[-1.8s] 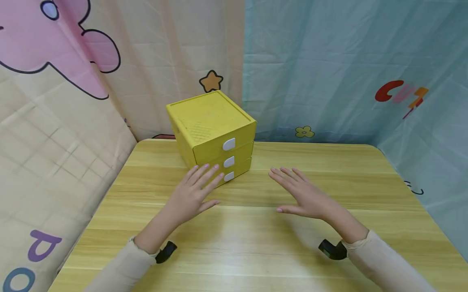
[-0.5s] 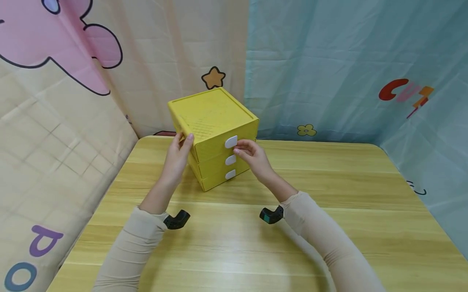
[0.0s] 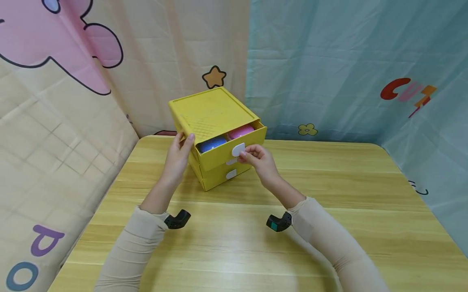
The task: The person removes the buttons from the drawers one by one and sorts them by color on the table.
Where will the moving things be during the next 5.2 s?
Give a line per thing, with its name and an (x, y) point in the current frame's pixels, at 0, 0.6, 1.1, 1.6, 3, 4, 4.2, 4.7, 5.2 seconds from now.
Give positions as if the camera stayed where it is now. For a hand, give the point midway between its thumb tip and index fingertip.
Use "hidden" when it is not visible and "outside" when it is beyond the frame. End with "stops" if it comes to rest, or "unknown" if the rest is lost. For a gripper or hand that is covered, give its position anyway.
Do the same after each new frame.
yellow drawer with white handle: (232, 146) (239, 157) (245, 164) stops
pink button with white base: (241, 132) (241, 132) (241, 132) (241, 132) (264, 168) (295, 139) (312, 143) (322, 175) (319, 195)
right hand: (240, 154) (257, 174) (268, 192) (283, 186) (258, 172) (291, 138) (308, 143) (320, 173) (317, 192)

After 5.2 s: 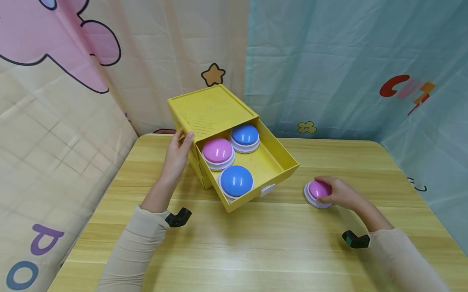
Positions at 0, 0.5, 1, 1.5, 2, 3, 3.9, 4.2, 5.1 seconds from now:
blue button with white base: (236, 182) (236, 182) (236, 182) (236, 182) (236, 182) (240, 173) (319, 176) (329, 200) (336, 246)
right hand: (316, 190) (316, 185) (311, 151) (263, 156) (237, 176) (236, 171) (318, 175) (328, 199) (334, 243)

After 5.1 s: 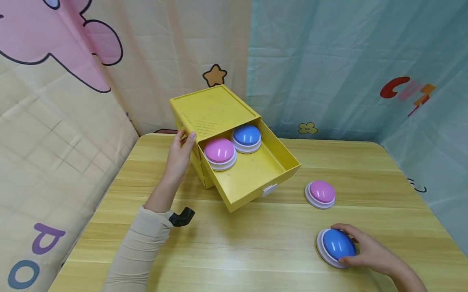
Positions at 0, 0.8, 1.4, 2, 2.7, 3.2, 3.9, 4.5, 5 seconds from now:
blue button with white base: (247, 138) (247, 138) (247, 138) (247, 138) (247, 140) (249, 143) (276, 137) (362, 182) (388, 236)
right hand: (335, 244) (334, 195) (283, 142) (246, 142) (244, 140) (247, 141) (275, 136) (360, 182) (388, 232)

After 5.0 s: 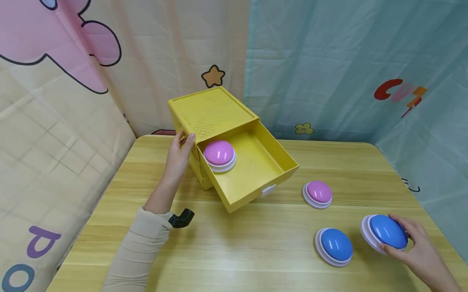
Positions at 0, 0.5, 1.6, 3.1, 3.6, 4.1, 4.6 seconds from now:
blue button with white base: (385, 234) (388, 247) (378, 242) stops
pink button with white base: (219, 155) (219, 155) (219, 155) (220, 154) (220, 156) (228, 154) (270, 139)
right hand: (384, 229) (388, 242) (365, 174) (216, 154) (216, 155) (226, 152) (271, 137)

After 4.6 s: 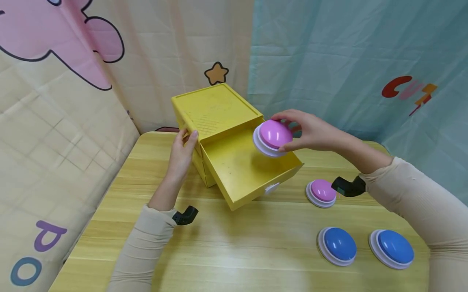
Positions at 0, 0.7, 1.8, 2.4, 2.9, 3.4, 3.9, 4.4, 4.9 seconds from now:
yellow drawer with white handle: (250, 162) (250, 162) (250, 162) (250, 162) (250, 162) (250, 162) (249, 160) (244, 154) (238, 145)
pink button with white base: (273, 137) (342, 154) (363, 195) stops
right hand: (275, 135) (346, 153) (365, 194) (359, 178) (313, 189) (282, 188) (273, 188) (264, 170) (247, 149)

